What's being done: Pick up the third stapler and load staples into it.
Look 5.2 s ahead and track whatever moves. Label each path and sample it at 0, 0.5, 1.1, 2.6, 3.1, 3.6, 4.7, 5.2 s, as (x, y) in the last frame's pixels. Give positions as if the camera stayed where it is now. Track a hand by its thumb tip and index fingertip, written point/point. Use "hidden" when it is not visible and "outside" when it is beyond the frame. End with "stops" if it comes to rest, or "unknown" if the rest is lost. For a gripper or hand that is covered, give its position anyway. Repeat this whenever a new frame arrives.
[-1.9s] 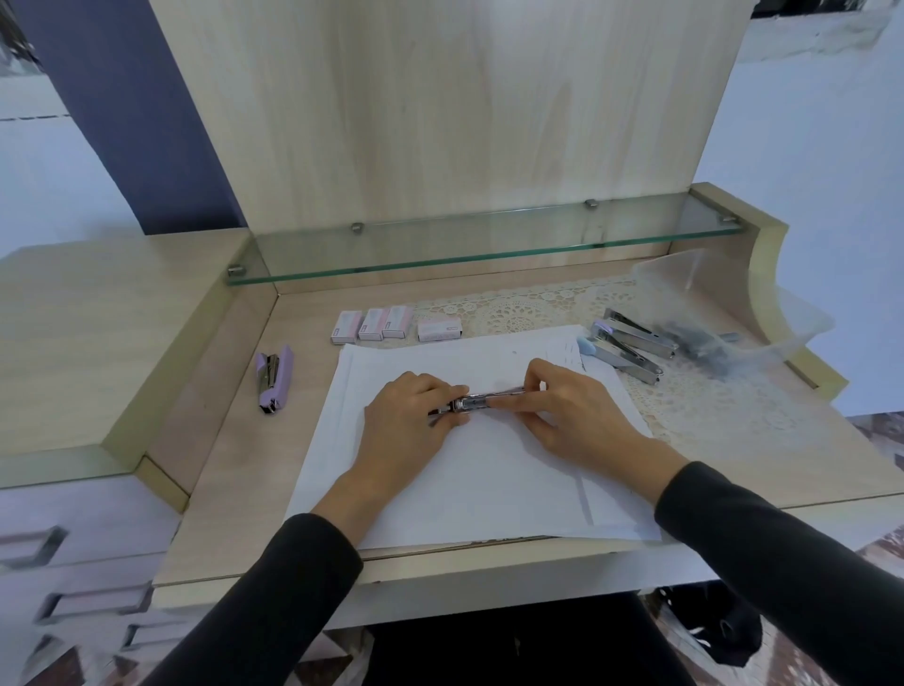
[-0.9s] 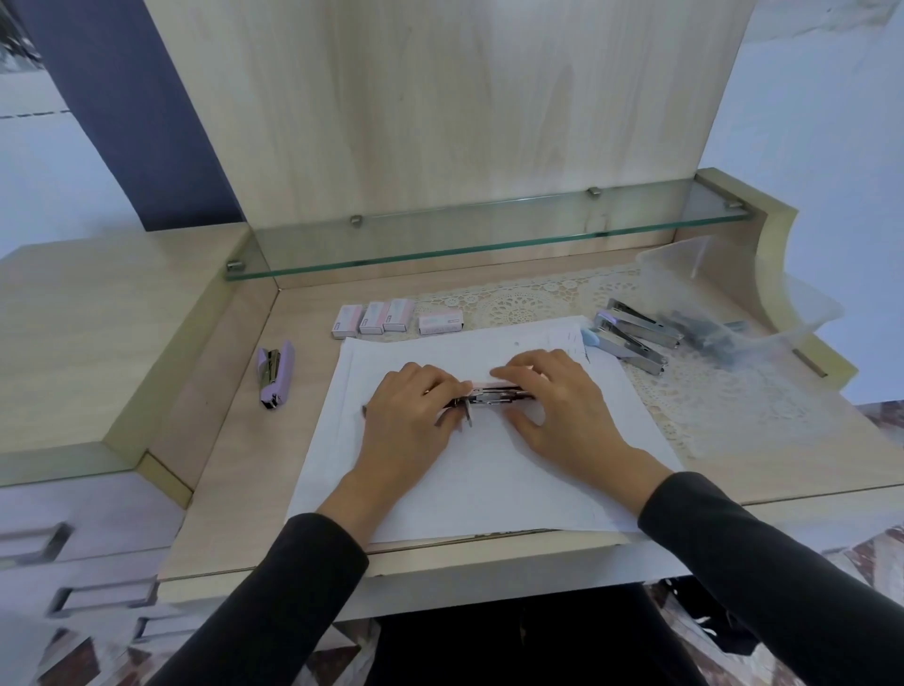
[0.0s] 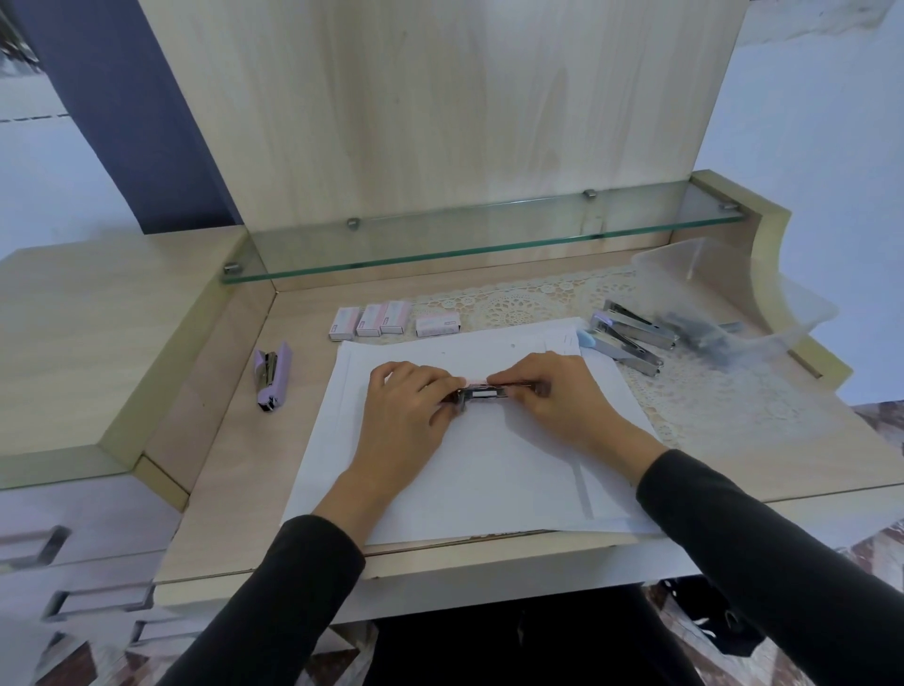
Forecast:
pink stapler: (469, 393) (466, 396) (467, 396) (473, 394) (474, 395) (469, 401) (433, 415) (433, 415)
short strip of staples: (484, 393) (484, 392) (484, 390) (726, 300) hidden hidden hidden hidden
left hand: (457, 395)/(458, 381) (460, 393)/(462, 383) (458, 394)/(462, 382) (474, 412)/(467, 393) (475, 410)/(468, 391) (465, 395)/(457, 393) (421, 322)/(411, 299) (428, 331)/(417, 310)
right hand: (510, 385)/(489, 375) (498, 396)/(497, 393) (491, 387)/(491, 388) (747, 301)/(732, 302) (649, 312)/(638, 308) (519, 396)/(504, 383) (458, 321)/(453, 302) (453, 331)/(446, 311)

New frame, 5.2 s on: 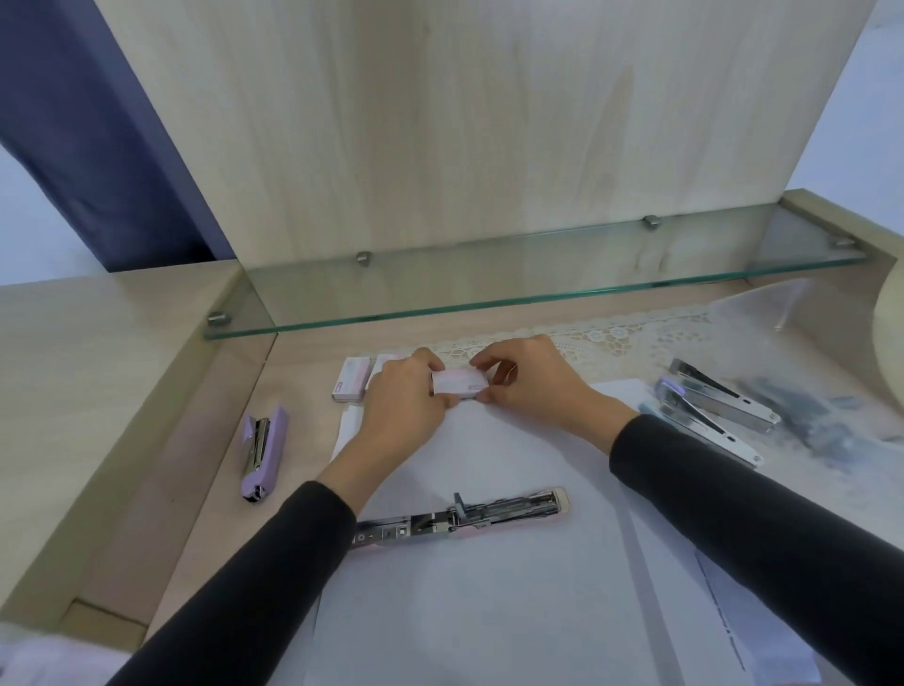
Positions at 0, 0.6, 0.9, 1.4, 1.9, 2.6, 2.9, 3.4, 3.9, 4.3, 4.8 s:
right hand: (481, 393)/(472, 366) (503, 376)/(503, 376) (524, 369)/(508, 374) (472, 373)/(508, 376) (483, 372)/(490, 377) (488, 370)/(490, 371) (508, 344)/(510, 342) (495, 374)/(506, 370) (510, 363)/(507, 370) (505, 374)/(497, 376) (503, 364)/(499, 372)

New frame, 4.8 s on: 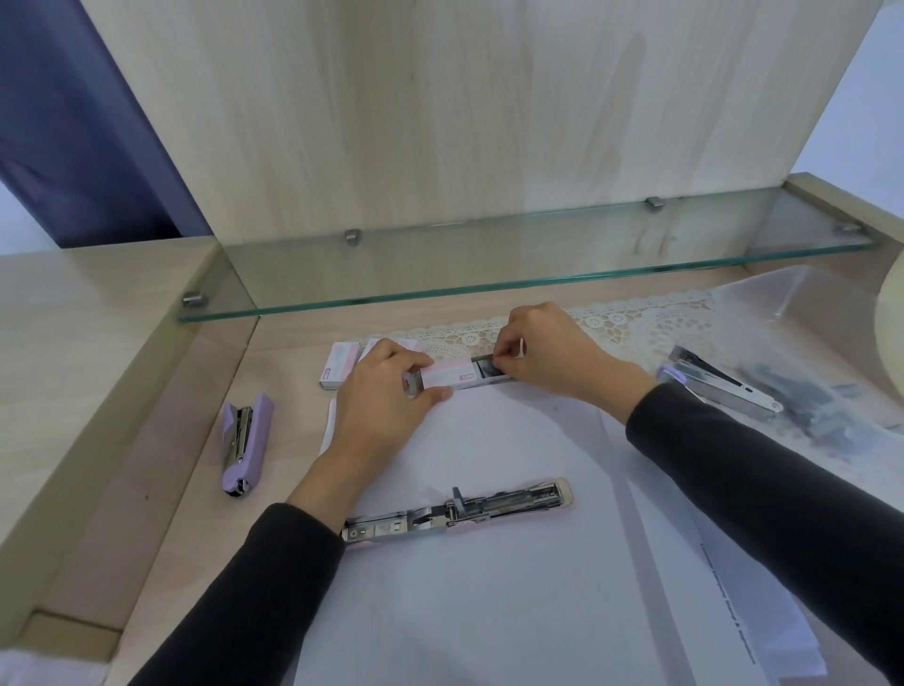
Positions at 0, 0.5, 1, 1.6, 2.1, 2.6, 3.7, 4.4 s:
small pink staple box: (449, 373) (449, 373) (449, 374) (449, 374) (450, 374) (451, 375) (446, 397) (446, 397)
strip of staples: hidden hidden hidden (488, 363) hidden hidden (524, 433) (499, 504)
left hand: (448, 379)/(429, 349) (448, 379)/(428, 349) (448, 380)/(428, 351) (449, 381)/(429, 352) (449, 381)/(429, 352) (449, 381)/(431, 352) (414, 462)/(439, 461) (475, 522)/(454, 518)
right hand: (500, 350)/(496, 358) (507, 354)/(514, 362) (499, 352)/(509, 360) (493, 347)/(513, 365) (526, 349)/(517, 352) (481, 362)/(494, 372) (523, 442)/(517, 433) (506, 502)/(500, 494)

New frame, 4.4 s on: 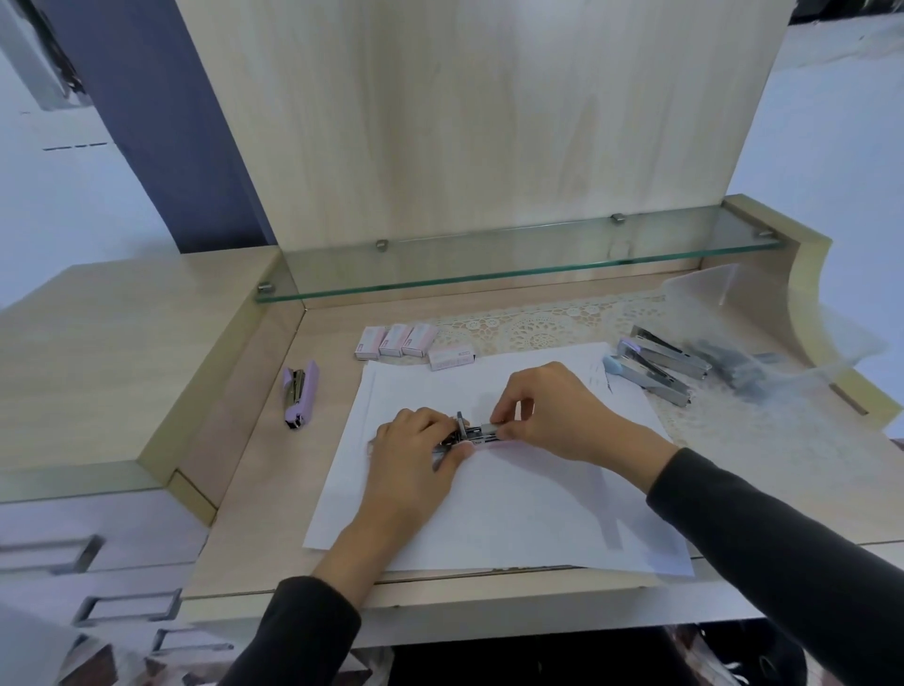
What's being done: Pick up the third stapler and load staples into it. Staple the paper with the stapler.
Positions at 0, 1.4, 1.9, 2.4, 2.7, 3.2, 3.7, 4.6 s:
pink stapler: (463, 436) (464, 436) (467, 437) (471, 436) (458, 439) (451, 430) (446, 439) (517, 429)
left hand: (471, 439)/(456, 445) (471, 438)/(456, 413) (466, 439)/(474, 409) (474, 442)/(483, 427) (445, 447)/(446, 408) (416, 437)/(417, 400) (422, 437)/(428, 406) (492, 453)/(489, 385)
right hand: (494, 427)/(489, 422) (532, 432)/(517, 425) (529, 436)/(512, 429) (518, 434)/(504, 414) (515, 434)/(512, 425) (491, 424)/(479, 404) (443, 476)/(432, 410) (508, 445)/(512, 410)

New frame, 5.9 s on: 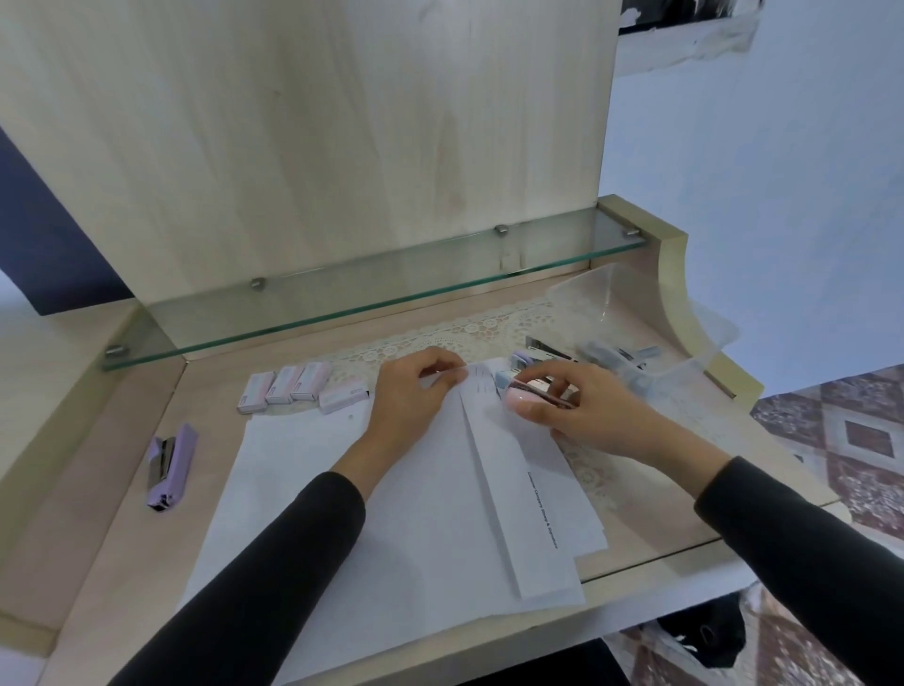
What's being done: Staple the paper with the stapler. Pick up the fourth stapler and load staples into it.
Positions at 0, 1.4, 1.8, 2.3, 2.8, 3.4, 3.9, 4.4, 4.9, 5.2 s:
pink stapler: (534, 397) (495, 404) (485, 404) (487, 418) (494, 429) (492, 398) (497, 410) (502, 423) stops
purple stapler: (171, 467) (171, 467) (171, 467) (171, 467) (171, 467) (171, 467) (171, 467) (185, 454) (173, 457) (184, 447)
white paper with folded edge: (395, 509) (375, 496) (367, 499) (361, 502) (361, 513) (370, 529) stops
left hand: (458, 369)/(461, 365) (463, 346)/(466, 345) (457, 347)/(463, 346) (455, 349)/(460, 350) (451, 353)/(452, 348) (438, 402)/(452, 390) (415, 381)/(420, 370) (188, 445)/(198, 436) (178, 441)/(161, 464) (186, 447)/(178, 471)
right hand: (510, 399)/(509, 385) (478, 404)/(531, 404) (472, 401)/(527, 403) (476, 409)/(534, 409) (479, 431)/(534, 428) (485, 390)/(507, 389) (472, 426)/(459, 397) (470, 448)/(465, 446) (458, 440)/(459, 444) (456, 439)/(457, 440)

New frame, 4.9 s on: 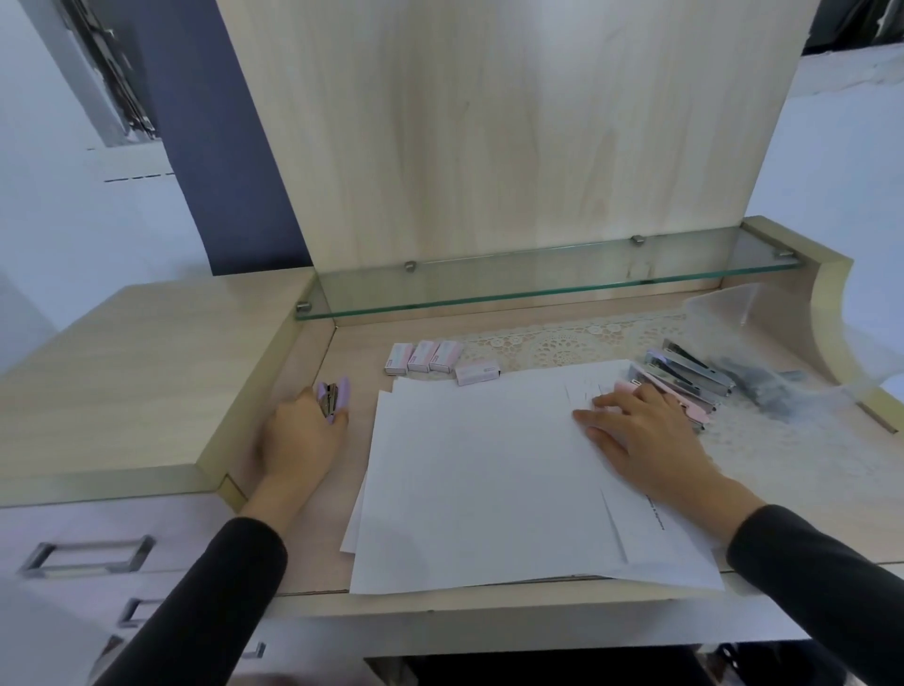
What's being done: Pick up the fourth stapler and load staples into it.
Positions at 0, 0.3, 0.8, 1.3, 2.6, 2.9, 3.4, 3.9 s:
purple stapler: (332, 400) (350, 391) (498, 407) (517, 430) (521, 442) (511, 452) (503, 454) (539, 453)
left hand: (346, 385)/(325, 404) (358, 389)/(349, 408) (493, 424)/(477, 376) (523, 410)/(520, 397) (518, 425)/(518, 415) (496, 430)/(497, 417) (471, 463)/(479, 448) (526, 454)/(556, 440)
right hand: (592, 424)/(585, 431) (590, 423)/(584, 427) (536, 405)/(533, 410) (531, 419)/(532, 413) (542, 427)/(537, 425) (553, 435)/(553, 429) (573, 451)/(565, 433) (560, 452)/(557, 439)

